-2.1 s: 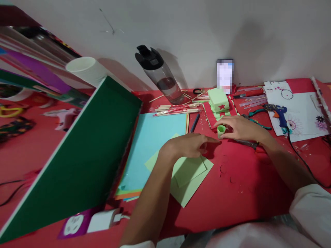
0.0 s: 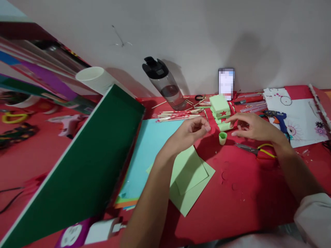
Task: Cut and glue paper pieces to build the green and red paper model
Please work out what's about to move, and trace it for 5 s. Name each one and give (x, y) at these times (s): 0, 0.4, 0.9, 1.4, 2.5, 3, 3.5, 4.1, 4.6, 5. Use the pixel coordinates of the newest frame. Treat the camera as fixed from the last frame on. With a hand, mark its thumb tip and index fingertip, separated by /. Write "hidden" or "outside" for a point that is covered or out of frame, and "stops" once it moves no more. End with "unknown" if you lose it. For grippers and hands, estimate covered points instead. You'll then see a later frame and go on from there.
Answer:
small red paper circle: (207, 128) (213, 130) (221, 129) (223, 134) (205, 129) (209, 140) (211, 140) hidden hidden hidden
blue hot glue gun: (279, 117) (279, 117) (279, 117) (279, 117) (279, 114) (274, 95) (256, 113) (245, 107) (241, 109) (244, 107)
left hand: (214, 127)/(208, 132) (220, 128)/(214, 132) (221, 129)/(219, 128) (224, 132)/(220, 126) (209, 129)/(205, 132) (211, 139)/(208, 142) (213, 137)/(211, 140) (206, 138)/(217, 141) (207, 143)/(210, 147) (217, 138)/(220, 142)
right hand: (231, 134)/(225, 125) (225, 130)/(224, 129) (225, 130)/(223, 131) (226, 133)/(221, 136) (274, 123)/(287, 123) (272, 111)/(272, 103) (251, 124)/(251, 117) (233, 120)/(233, 118) (230, 121)/(229, 120) (231, 120)/(232, 117)

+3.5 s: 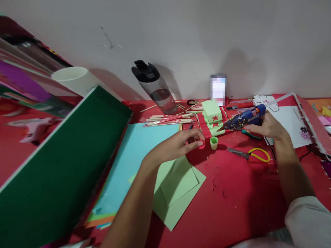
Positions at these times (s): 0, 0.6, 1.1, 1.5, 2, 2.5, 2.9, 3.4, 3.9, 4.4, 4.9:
blue hot glue gun: (246, 118) (236, 112) (232, 114) (235, 112) (232, 115) (235, 112) (239, 110) (242, 120) (237, 126) (240, 125) (242, 125)
left hand: (204, 142)/(203, 145) (197, 143)/(208, 146) (198, 148)/(201, 153) (208, 143)/(211, 147) (208, 144)/(209, 147) (204, 144)/(207, 148) (207, 145)/(211, 147) (211, 146)/(211, 138) (208, 146)/(208, 141) (191, 162)/(198, 161) (196, 164)/(200, 163)
right hand: (241, 129)/(241, 122) (224, 125)/(224, 123) (221, 126)/(220, 125) (222, 125)/(223, 122) (219, 127)/(221, 126) (223, 124)/(222, 122) (227, 120)/(228, 119) (234, 128)/(238, 130) (230, 134)/(239, 136) (233, 132)/(241, 133) (235, 133)/(244, 134)

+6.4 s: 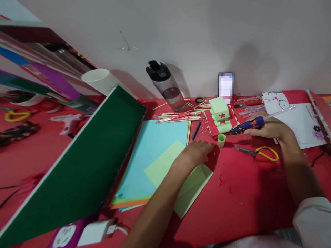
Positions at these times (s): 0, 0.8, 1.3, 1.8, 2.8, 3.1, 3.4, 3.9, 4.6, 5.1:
right hand: (242, 133)/(246, 134) (242, 135)/(254, 137) (242, 136)/(251, 138) (239, 138)/(250, 138) (238, 137)/(247, 136) (237, 137)/(245, 137) (237, 137)/(245, 137) stops

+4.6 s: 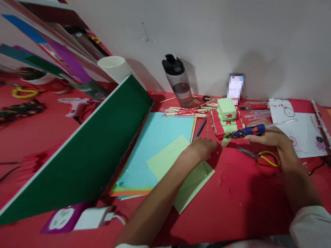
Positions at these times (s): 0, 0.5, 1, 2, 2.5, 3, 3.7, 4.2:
blue hot glue gun: (249, 131) (249, 130) (248, 130) (249, 128) (251, 127) (252, 127) (254, 128) (256, 127)
right hand: (241, 137)/(251, 139) (241, 137)/(251, 138) (240, 136)/(251, 137) (241, 134)/(256, 136) (244, 132)/(255, 136) (245, 132)/(258, 135) (247, 133)/(258, 136) (248, 134)/(256, 136)

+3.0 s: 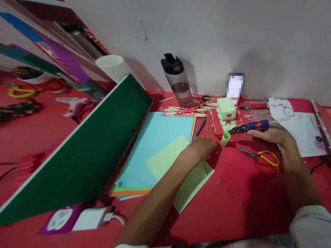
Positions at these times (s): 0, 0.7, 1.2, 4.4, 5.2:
small red paper circle: hidden hidden hidden (207, 145) (222, 131)
blue hot glue gun: (252, 127) (254, 127) (255, 127) (272, 122) (274, 124)
left hand: (206, 154)/(212, 151) (206, 154)/(212, 152) (206, 154)/(211, 151) (207, 150)/(207, 153) (224, 130)/(219, 134)
right hand: (245, 132)/(258, 134) (246, 132)/(257, 135) (248, 133)/(255, 136) (268, 128)/(273, 131) (262, 127)/(267, 123)

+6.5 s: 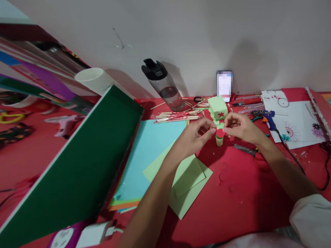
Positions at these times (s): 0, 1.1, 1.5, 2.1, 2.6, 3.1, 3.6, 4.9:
small green paper tube: (219, 141) (219, 141) (219, 141) (219, 140) (220, 142) (219, 142) hidden (220, 133)
left hand: (217, 128)/(215, 131) (220, 135)/(221, 137) (217, 135)/(220, 137) (216, 138)/(220, 138) (216, 139)/(220, 141) (215, 142)/(219, 130) (227, 142)/(223, 127) (224, 135)/(220, 124)
right hand: (221, 131)/(226, 128) (222, 129)/(229, 125) (222, 132)/(227, 127) (224, 143)/(217, 132) (223, 146)/(215, 140) (219, 146)/(215, 139) (218, 145)/(215, 139) (216, 138)/(216, 129)

